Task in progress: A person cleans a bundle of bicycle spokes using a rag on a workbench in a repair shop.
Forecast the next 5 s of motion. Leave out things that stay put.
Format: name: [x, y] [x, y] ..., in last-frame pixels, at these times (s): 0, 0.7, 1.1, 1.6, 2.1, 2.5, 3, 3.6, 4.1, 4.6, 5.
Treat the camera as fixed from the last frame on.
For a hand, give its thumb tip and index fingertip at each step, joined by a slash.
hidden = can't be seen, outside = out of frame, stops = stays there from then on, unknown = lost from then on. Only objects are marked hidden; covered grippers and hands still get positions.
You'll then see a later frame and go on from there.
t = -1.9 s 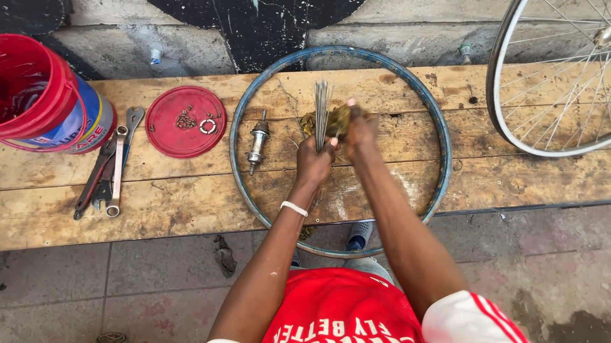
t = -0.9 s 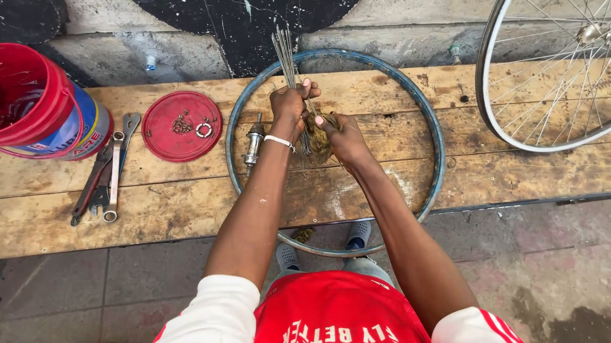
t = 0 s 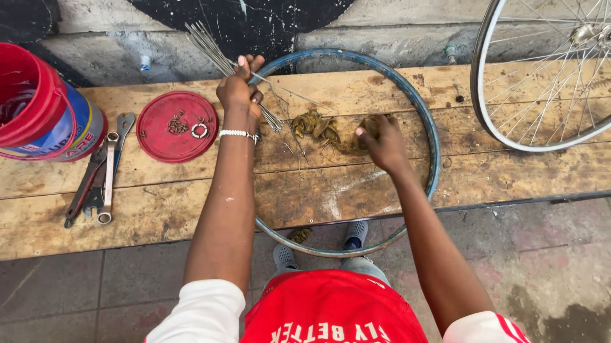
bundle of metal spokes: [236, 78] [265, 125] [292, 114] [263, 129] [258, 136] [254, 121] [246, 126] [293, 135] [301, 123] [226, 155] [249, 157]
dirty yellow-brown rag: [336, 132] [327, 132] [327, 132] [327, 132] [327, 132] [327, 132] [334, 127] [313, 134] [336, 117] [369, 124] [380, 123]
single metal spoke: [288, 91] [371, 94] [318, 101] hidden hidden hidden hidden hidden hidden hidden hidden
single metal spoke: [295, 136] [295, 136] [295, 138] [295, 139] [314, 145] [342, 117] [324, 107] [302, 95] [339, 109] hidden hidden
left hand: [247, 60]/[253, 59] [273, 109]/[283, 117] [301, 107]/[308, 113] [268, 114]/[282, 123] [266, 118]/[276, 127] [264, 106]/[267, 111] [255, 104]/[256, 106] [304, 136]/[305, 129] [312, 150]/[313, 149] [243, 151]/[244, 137] [263, 151]/[267, 144]
right hand: [359, 132]/[370, 118] [390, 88]/[374, 89] [316, 89]/[313, 104] [303, 153]/[303, 154] [312, 143]/[313, 141] [361, 122]/[355, 120] [359, 120]/[370, 109] [310, 127]/[311, 131] [348, 102]/[352, 106] [365, 124]/[403, 110] [273, 134]/[273, 130]

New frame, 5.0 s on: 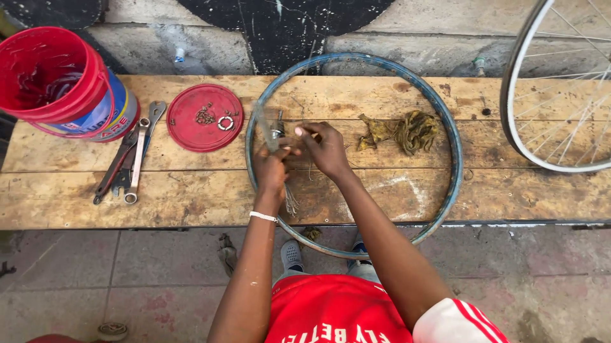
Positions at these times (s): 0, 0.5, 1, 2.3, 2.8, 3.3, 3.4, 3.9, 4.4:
bundle of metal spokes: [274, 152] [286, 131] [297, 103] [294, 136] [300, 139] [264, 119] [236, 114] [133, 127] [155, 126]
left hand: [287, 147]/[292, 141] [297, 116]/[299, 119] [295, 93]/[307, 102] [310, 150]/[306, 154] [317, 142]/[316, 146] [277, 120]/[281, 125] [252, 119]/[256, 124] [152, 140]/[153, 142] [174, 138]/[173, 147]
right hand: [298, 132]/[298, 128] [297, 136]/[297, 144] [356, 130]/[342, 137] [339, 145]/[346, 145] [320, 139]/[319, 138] [298, 113]/[293, 115] [270, 111]/[267, 113] [171, 141]/[174, 133] [234, 107]/[238, 104]

